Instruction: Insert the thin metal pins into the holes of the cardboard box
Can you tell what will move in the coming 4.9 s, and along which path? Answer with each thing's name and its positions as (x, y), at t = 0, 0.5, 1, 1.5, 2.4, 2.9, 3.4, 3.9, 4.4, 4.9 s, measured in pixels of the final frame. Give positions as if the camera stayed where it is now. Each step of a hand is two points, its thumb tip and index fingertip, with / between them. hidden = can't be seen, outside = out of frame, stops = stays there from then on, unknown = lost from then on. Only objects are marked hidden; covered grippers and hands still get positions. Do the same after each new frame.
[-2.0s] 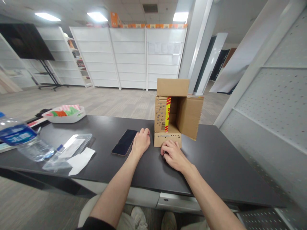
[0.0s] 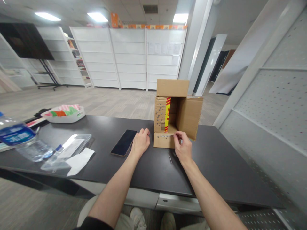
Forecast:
thin dark metal pin: (170, 158) (170, 158) (170, 158) (170, 158) (162, 162) (162, 158) (161, 153) (171, 139) (173, 135) (173, 136)
right hand: (175, 135)/(174, 135) (176, 135)/(175, 135) (173, 136)/(171, 137) (172, 138)/(169, 139) (166, 155)/(163, 160) (166, 153)/(162, 156) (166, 150)/(164, 151) (172, 140)/(172, 141) (177, 135)/(176, 133) (176, 136)/(174, 135)

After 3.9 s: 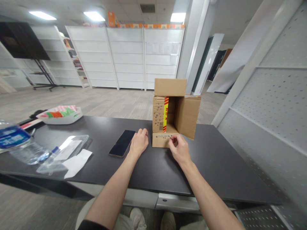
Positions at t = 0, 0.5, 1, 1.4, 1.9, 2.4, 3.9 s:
right hand: (171, 140)/(171, 140) (175, 135)/(175, 133) (175, 135)/(173, 134) (172, 136)/(169, 136) (173, 138)/(170, 137) (174, 138)/(171, 137) (159, 137)/(159, 138)

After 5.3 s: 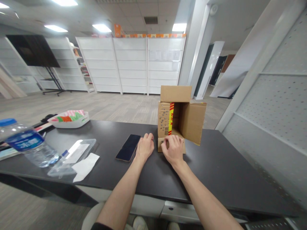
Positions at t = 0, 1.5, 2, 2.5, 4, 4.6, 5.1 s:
thin dark metal pin: (164, 141) (162, 157) stops
right hand: (166, 141)/(164, 141) (170, 156)/(165, 154) (168, 146)/(166, 139) (168, 142)/(166, 142) (169, 163)/(166, 165) (166, 164)/(162, 166) (165, 165)/(160, 163)

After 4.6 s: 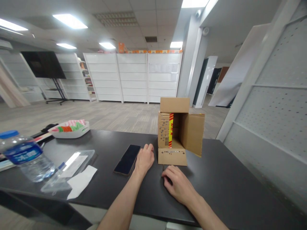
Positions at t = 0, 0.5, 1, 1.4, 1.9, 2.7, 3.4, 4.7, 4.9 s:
right hand: (167, 178)/(163, 179) (166, 178)/(160, 177) (165, 178)/(161, 179) (166, 177)/(162, 179) (166, 177)/(162, 179) (167, 176)/(162, 177) (167, 173)/(163, 174) (170, 154)/(168, 152) (170, 153)/(168, 152)

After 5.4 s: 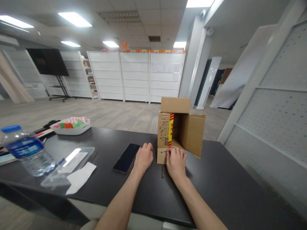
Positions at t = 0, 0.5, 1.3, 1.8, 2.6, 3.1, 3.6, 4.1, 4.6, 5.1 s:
thin dark metal pin: hidden (167, 151) (168, 153) (165, 166) (163, 173) (163, 170) hidden hidden hidden (164, 173)
right hand: (169, 152)/(168, 152) (169, 153)/(166, 153) (169, 153)/(167, 154) (168, 169)/(166, 171) (167, 179)/(165, 181) (165, 180)/(160, 177) (166, 178)/(161, 177) (165, 178)/(160, 176) (164, 177)/(160, 175) (170, 162)/(167, 160)

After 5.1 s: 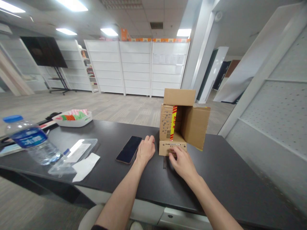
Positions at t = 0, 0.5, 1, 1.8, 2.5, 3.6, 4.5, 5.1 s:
thin dark metal pin: hidden hidden (169, 145) (171, 148) (168, 166) hidden hidden hidden
right hand: (171, 154)/(168, 152) (172, 147)/(171, 145) (173, 147)/(171, 145) (173, 150)/(173, 150) (171, 169)/(169, 171) (170, 170)/(163, 168) (165, 168)/(161, 166) (165, 165)/(163, 164)

